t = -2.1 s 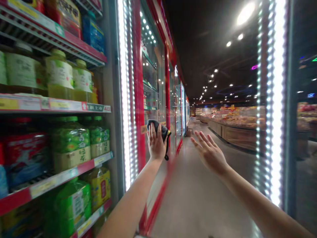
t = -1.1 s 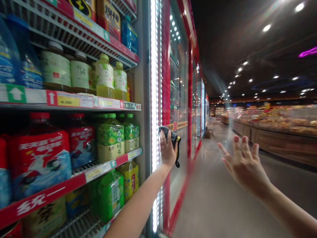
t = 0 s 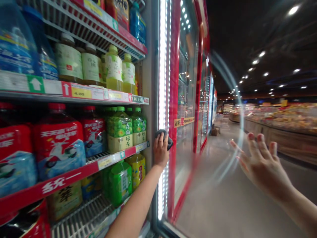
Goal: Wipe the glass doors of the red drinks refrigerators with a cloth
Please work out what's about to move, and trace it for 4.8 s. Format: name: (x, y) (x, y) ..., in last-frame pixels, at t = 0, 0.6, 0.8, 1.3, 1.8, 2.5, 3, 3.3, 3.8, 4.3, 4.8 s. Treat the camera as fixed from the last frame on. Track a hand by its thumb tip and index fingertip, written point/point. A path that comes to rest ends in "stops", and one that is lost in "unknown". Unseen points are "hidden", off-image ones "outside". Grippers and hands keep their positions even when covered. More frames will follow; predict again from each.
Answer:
dark grey cleaning cloth: (164, 139) (171, 152) (173, 130) (188, 135) (215, 140) (230, 142) (262, 150) (298, 166) outside outside outside
left hand: (164, 146)/(167, 134) (174, 156)/(175, 146) (178, 135)/(175, 125) (190, 142)/(192, 131) (215, 149)/(223, 138) (229, 150)/(243, 141) (257, 157)/(280, 150) (287, 172)/outside outside outside outside
right hand: (235, 157)/(235, 144) (234, 157)/(234, 142) (236, 156)/(234, 142) (239, 152)/(232, 139) (254, 159)/(240, 146) (291, 178)/(275, 164) outside/(299, 171) outside/(311, 172) outside outside outside

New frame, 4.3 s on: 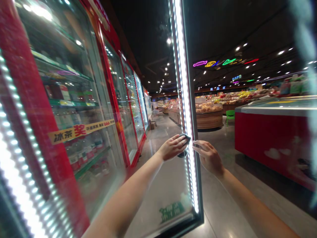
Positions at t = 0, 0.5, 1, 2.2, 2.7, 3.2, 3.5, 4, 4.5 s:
dark grey cleaning cloth: (183, 143) (187, 130) (195, 139) (168, 152) (157, 167) (152, 171) (132, 177) (120, 185) (88, 185)
left hand: (181, 148)/(189, 146) (185, 136)/(190, 133) (194, 144)/(201, 144) (169, 159)/(174, 150) (157, 170)/(163, 162) (150, 178)/(158, 169) (133, 183)/(137, 170) (119, 193)/(125, 180) (94, 195)/(89, 183)
right hand: (198, 150)/(189, 148) (204, 149)/(195, 147) (214, 149)/(204, 145) (193, 160)/(185, 160) (177, 164)/(169, 161) (167, 169)/(156, 162) (162, 176)/(151, 170) (159, 182)/(148, 173) (142, 191)/(129, 180)

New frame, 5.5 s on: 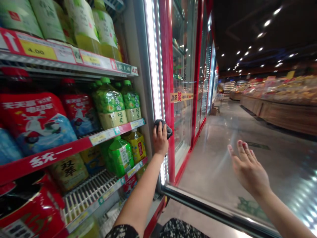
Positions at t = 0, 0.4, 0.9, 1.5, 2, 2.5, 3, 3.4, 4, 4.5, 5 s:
dark grey cleaning cloth: (163, 130) (163, 138) (166, 157) (183, 144) (212, 144) (236, 154) (251, 159) (270, 150) (277, 167) (272, 179) (257, 180)
left hand: (164, 137)/(166, 126) (162, 144)/(166, 134) (167, 162)/(168, 152) (186, 150)/(182, 141) (210, 152)/(220, 144) (230, 159)/(244, 156) (248, 164)/(262, 162) (265, 158)/(283, 156) (278, 172)/(288, 173) (272, 184)/(281, 186) (256, 184)/(265, 187)
right hand: (235, 160)/(232, 148) (236, 160)/(231, 148) (234, 159)/(231, 147) (238, 157)/(232, 145) (260, 169)/(259, 154) (264, 168)/(259, 151) (276, 178)/(263, 159) (306, 184)/(292, 164) (301, 191)/(296, 170) (304, 198)/(297, 176) (298, 195)/(288, 173)

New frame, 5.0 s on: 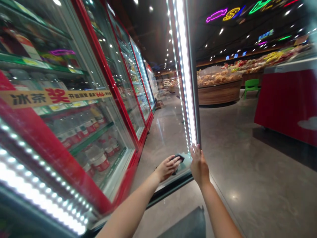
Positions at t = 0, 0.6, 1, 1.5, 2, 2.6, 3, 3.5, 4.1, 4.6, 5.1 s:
dark grey cleaning cloth: (177, 162) (158, 157) (147, 167) (107, 185) (76, 210) (82, 220) (25, 203) (82, 236) (86, 218) (109, 194) (90, 204)
left hand: (176, 167)/(183, 164) (155, 165)/(163, 160) (145, 174)/(153, 167) (116, 189)/(108, 180) (90, 200)/(65, 205) (95, 214)/(71, 219) (47, 207)/(25, 195) (89, 237)/(83, 225) (97, 212)/(75, 213) (116, 197)/(109, 185) (102, 200)/(81, 201)
right hand: (197, 160)/(189, 146) (179, 164)/(170, 152) (172, 167)/(161, 153) (171, 168)/(162, 157) (165, 168)/(159, 156) (160, 171)/(159, 157) (160, 171)/(160, 156) (159, 170)/(159, 156) (162, 169)/(159, 156) stops

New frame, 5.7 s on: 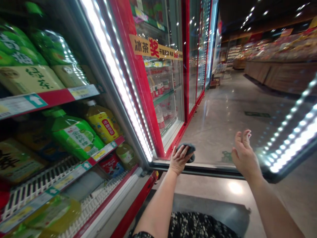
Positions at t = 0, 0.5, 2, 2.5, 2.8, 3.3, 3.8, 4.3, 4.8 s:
dark grey cleaning cloth: (185, 152) (198, 145) (248, 164) (240, 160) (220, 161) (196, 161) (158, 156) (144, 133) (149, 147)
left hand: (186, 155)/(196, 150) (197, 151)/(208, 146) (260, 173)/(265, 166) (242, 163)/(252, 164) (224, 164)/(233, 166) (195, 165)/(203, 167) (159, 161)/(166, 157) (142, 140)/(145, 129) (146, 152)/(151, 143)
right hand: (233, 149)/(239, 132) (238, 148)/(239, 130) (294, 179)/(278, 158) (286, 171)/(273, 153) (271, 164)/(258, 148) (236, 156)/(225, 142) (221, 155)/(219, 145) (206, 152)/(208, 141) (208, 153)/(209, 141)

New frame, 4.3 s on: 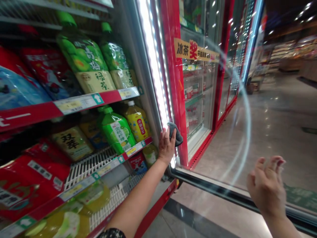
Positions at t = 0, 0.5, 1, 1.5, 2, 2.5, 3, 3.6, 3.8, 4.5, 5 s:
dark grey cleaning cloth: (173, 135) (175, 150) (177, 171) (175, 172) (205, 186) (210, 188) (243, 194) outside outside outside outside
left hand: (170, 141)/(176, 130) (171, 154)/(178, 146) (176, 174)/(182, 166) (174, 174)/(178, 164) (200, 190)/(208, 184) (205, 190)/(215, 186) (238, 197)/(249, 198) outside outside outside outside
right hand: (252, 171)/(262, 158) (256, 174)/(262, 159) (255, 173)/(261, 158) (255, 173)/(262, 158) (256, 172)/(263, 157) (269, 173)/(269, 156) outside/(299, 164) outside outside outside outside

